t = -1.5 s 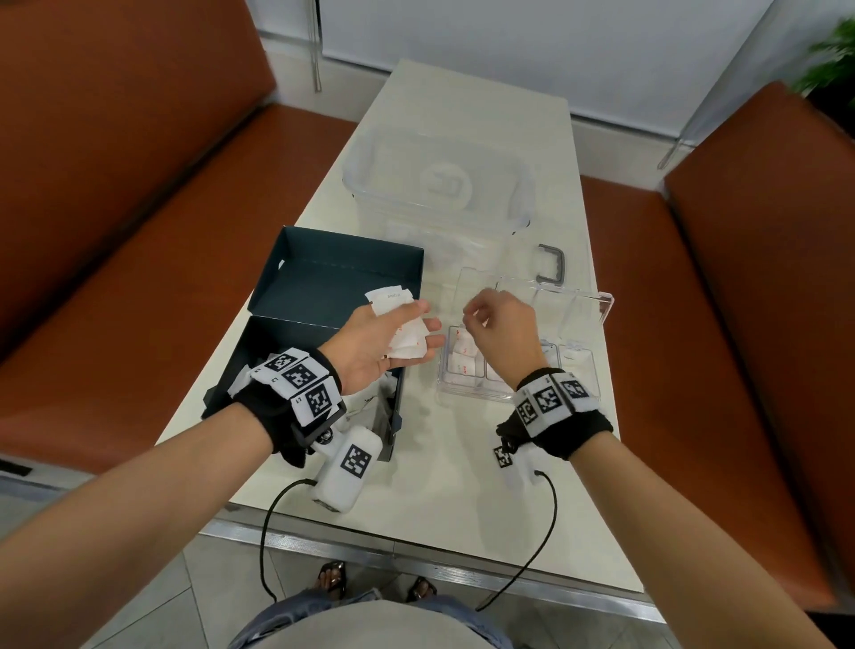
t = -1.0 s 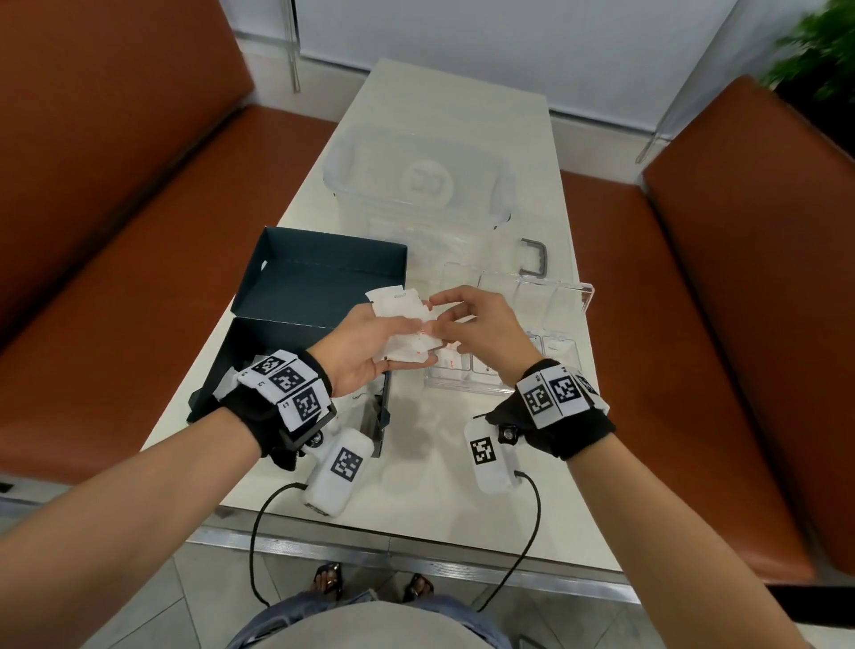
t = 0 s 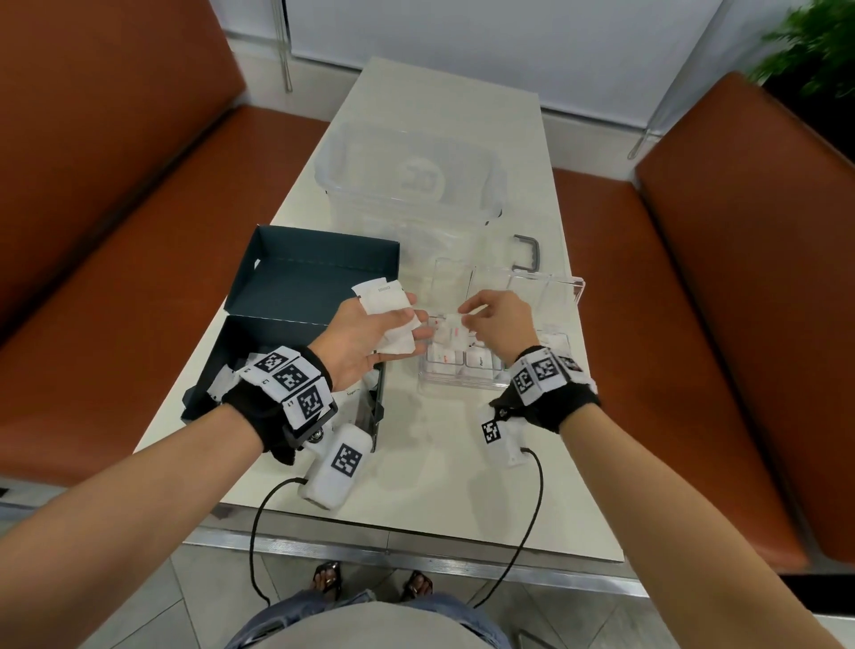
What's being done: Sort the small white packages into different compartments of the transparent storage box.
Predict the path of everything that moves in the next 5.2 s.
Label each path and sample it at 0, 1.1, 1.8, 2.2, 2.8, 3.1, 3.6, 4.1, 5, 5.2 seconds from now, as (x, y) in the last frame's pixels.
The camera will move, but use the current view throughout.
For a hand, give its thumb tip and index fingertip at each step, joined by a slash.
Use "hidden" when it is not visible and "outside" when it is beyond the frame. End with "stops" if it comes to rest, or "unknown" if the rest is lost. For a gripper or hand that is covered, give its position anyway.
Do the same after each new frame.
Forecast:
bunch of small white packets: (387, 313) (396, 317) (486, 320) (479, 323) (468, 324) (462, 322) (463, 340) (443, 336) (468, 319) (466, 319)
white packet with red print: (450, 331) (447, 349) hidden hidden hidden hidden hidden hidden hidden hidden
small white packet: hidden (432, 303) (563, 316) (550, 356) (546, 358) (546, 359) hidden hidden hidden hidden
small white packet: hidden hidden hidden hidden hidden hidden hidden (483, 307) (550, 353) (550, 354)
left hand: (413, 314)/(415, 302) (418, 309)/(421, 305) (513, 325)/(516, 316) (505, 324)/(508, 316) (493, 325)/(496, 316) (490, 315)/(490, 312) (471, 324)/(489, 322) (473, 315)/(468, 313) (498, 318)/(495, 304) (494, 317)/(491, 304)
right hand: (466, 318)/(460, 314) (428, 294)/(432, 288) (583, 310)/(571, 312) (562, 341)/(552, 346) (549, 363)/(547, 346) (550, 367)/(544, 349) (509, 305)/(500, 296) (495, 304)/(502, 300) (560, 340)/(560, 336) (561, 341)/(562, 342)

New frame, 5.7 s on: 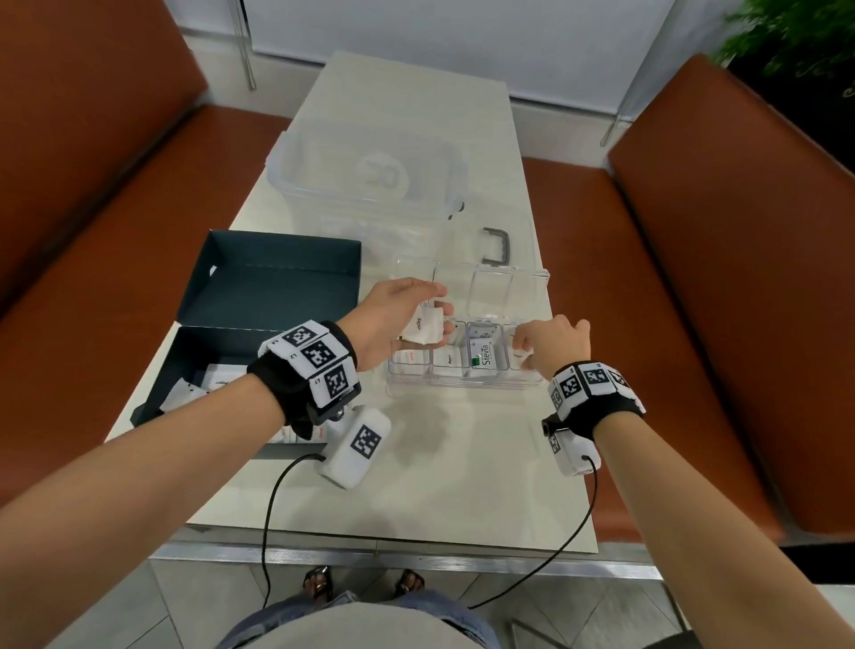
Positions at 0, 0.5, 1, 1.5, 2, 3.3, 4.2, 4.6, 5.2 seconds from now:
small white packet: hidden hidden (483, 289) (521, 347) stops
white Stevia packet: hidden hidden (436, 318) (432, 326) (426, 326) (501, 308) (484, 350) stops
left hand: (443, 290)/(447, 295) (422, 324)/(430, 276) (458, 314)/(460, 302) (449, 317)/(456, 306) (442, 316)/(450, 305) (462, 311)/(467, 289) (429, 317)/(439, 299) (418, 321)/(426, 307) (404, 325)/(412, 312)
right hand: (525, 356)/(516, 343) (510, 301)/(501, 295) (498, 286)/(498, 280) (539, 325)/(522, 329) (521, 352)/(517, 343) (500, 305)/(504, 295) (487, 321)/(484, 320) (496, 321)/(486, 325) (496, 349)/(487, 347)

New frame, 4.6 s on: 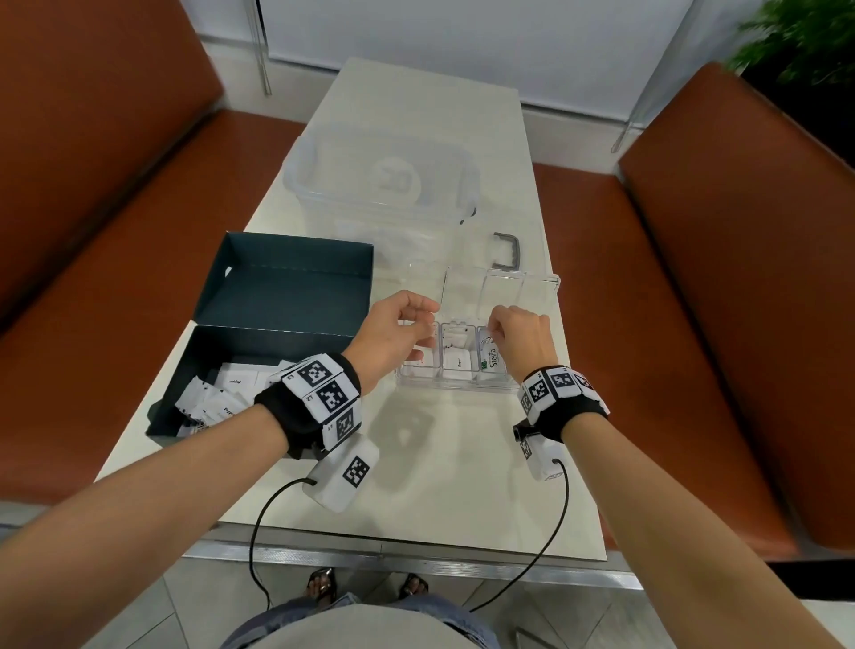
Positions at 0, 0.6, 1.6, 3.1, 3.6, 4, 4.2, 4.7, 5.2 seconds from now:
bunch of small white packets: hidden hidden hidden hidden (310, 360) (325, 312) (313, 286) (311, 286) (365, 297)
small white packet: hidden hidden hidden hidden hidden (335, 298) (327, 277) (334, 272) (460, 297)
left hand: (429, 324)/(437, 310) (415, 327)/(424, 315) (293, 353)/(296, 351) (282, 393)/(279, 384) (305, 386)/(294, 378) (263, 273)/(277, 285) (271, 248)/(302, 267) (325, 273)/(351, 267) (386, 285)/(402, 270)
right hand: (506, 326)/(496, 330) (506, 354)/(496, 351) (346, 332)/(344, 329) (332, 392)/(325, 382) (306, 371)/(324, 360) (331, 304)/(331, 300) (319, 281)/(317, 276) (354, 280)/(339, 284) (479, 291)/(474, 298)

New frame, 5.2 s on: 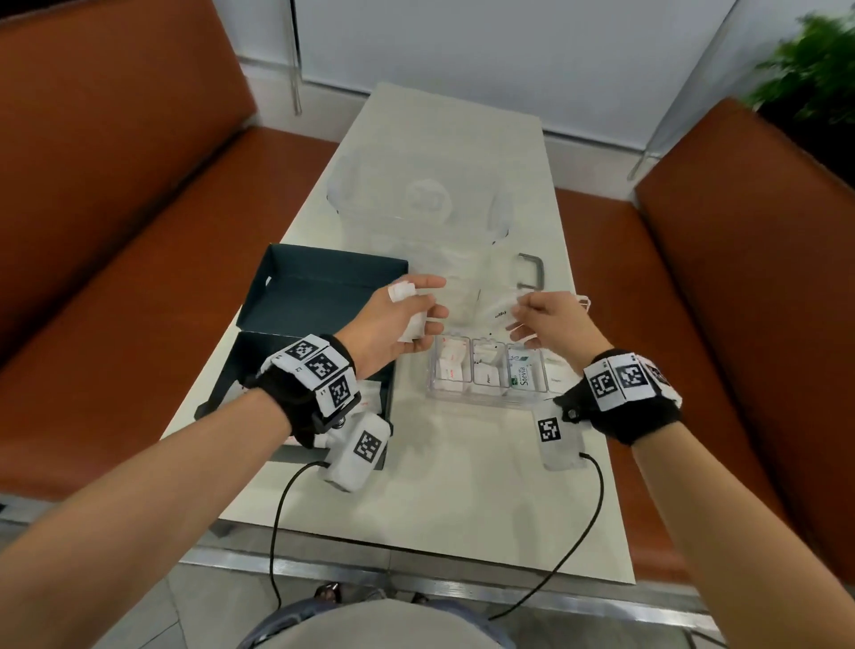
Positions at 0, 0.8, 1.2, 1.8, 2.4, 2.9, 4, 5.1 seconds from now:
bunch of small white packets: (409, 310) (406, 327) (418, 335) (435, 330) (425, 331) (430, 330) (402, 329) hidden
small white packet: (502, 314) (484, 367) (491, 372) (491, 372) (491, 372) (491, 372) hidden hidden
white packet with red print: hidden hidden hidden (497, 319) (467, 327) (461, 336) (448, 369) hidden
small white packet: hidden hidden hidden hidden hidden hidden (408, 328) (552, 312)
left hand: (430, 300)/(445, 286) (431, 310)/(441, 298) (429, 311)/(448, 311) (461, 331)/(469, 320) (450, 332)/(449, 325) (460, 329)/(466, 326) (418, 297)/(431, 317) (533, 310)/(532, 323)
right hand: (515, 309)/(509, 316) (498, 363)/(490, 361) (495, 331)/(498, 331) (501, 303)/(500, 299) (480, 314)/(471, 305) (467, 316)/(462, 307) (465, 358)/(456, 362) (567, 315)/(572, 313)

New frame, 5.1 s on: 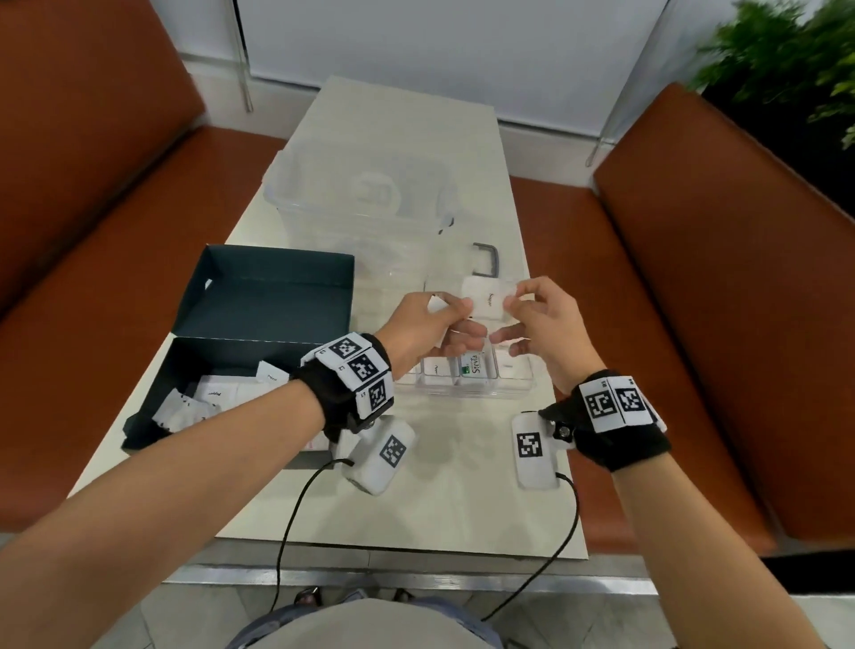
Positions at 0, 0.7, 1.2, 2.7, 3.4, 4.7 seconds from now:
small white packet: (489, 297) (512, 357) stops
small white packet: (438, 304) (446, 315) (437, 314) (443, 346) (432, 359) (437, 364)
left hand: (471, 297)/(471, 309) (471, 315)/(482, 323) (461, 315)/(472, 322) (405, 320)/(413, 327) (384, 330)/(395, 336) (164, 388)/(196, 351)
right hand: (506, 300)/(510, 298) (518, 341)/(506, 343) (523, 357)/(514, 354) (451, 330)/(443, 330) (452, 358)/(443, 365) (215, 421)/(208, 387)

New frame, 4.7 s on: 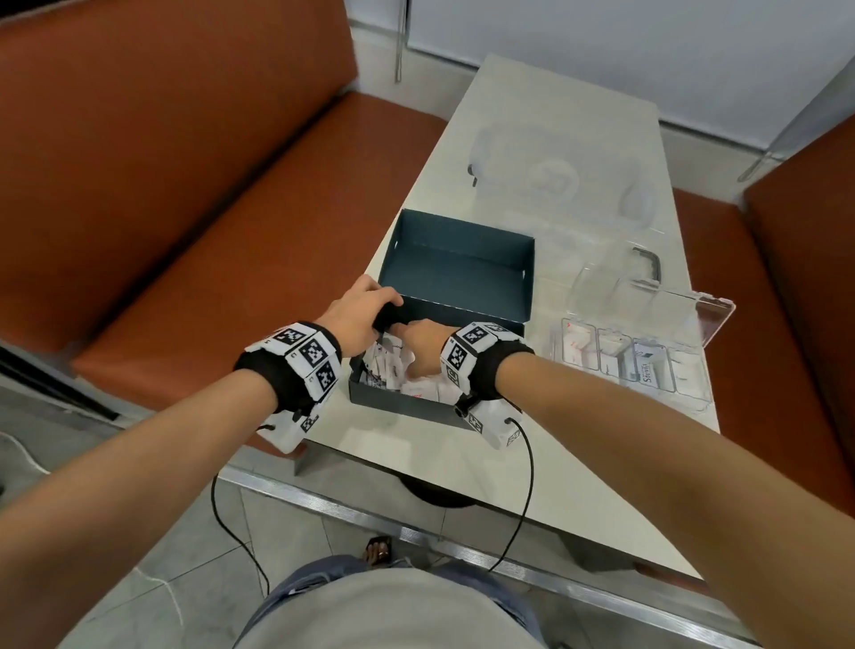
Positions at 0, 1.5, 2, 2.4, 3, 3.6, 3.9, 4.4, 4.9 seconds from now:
bunch of small white packets: hidden (476, 269) (560, 306) (599, 304) (618, 289) (627, 288) (628, 290) (599, 287) (588, 293)
small white packet: hidden hidden hidden (644, 316) (641, 321) (641, 331) (645, 328) (623, 342) (607, 356)
left hand: (374, 333)/(400, 305) (462, 234)/(467, 246) (571, 289)/(590, 295) (618, 311)/(624, 297) (636, 299)/(630, 295) (647, 311)/(642, 297) (650, 317)/(646, 300) (617, 305)/(611, 287) (608, 313)/(600, 298)
right hand: (406, 372)/(397, 340) (475, 280)/(468, 274) (574, 302)/(580, 290) (665, 305)/(661, 297) (657, 318)/(654, 313) (650, 308)/(649, 292) (650, 308)/(656, 306) (635, 328)/(627, 329) (628, 338)/(616, 335)

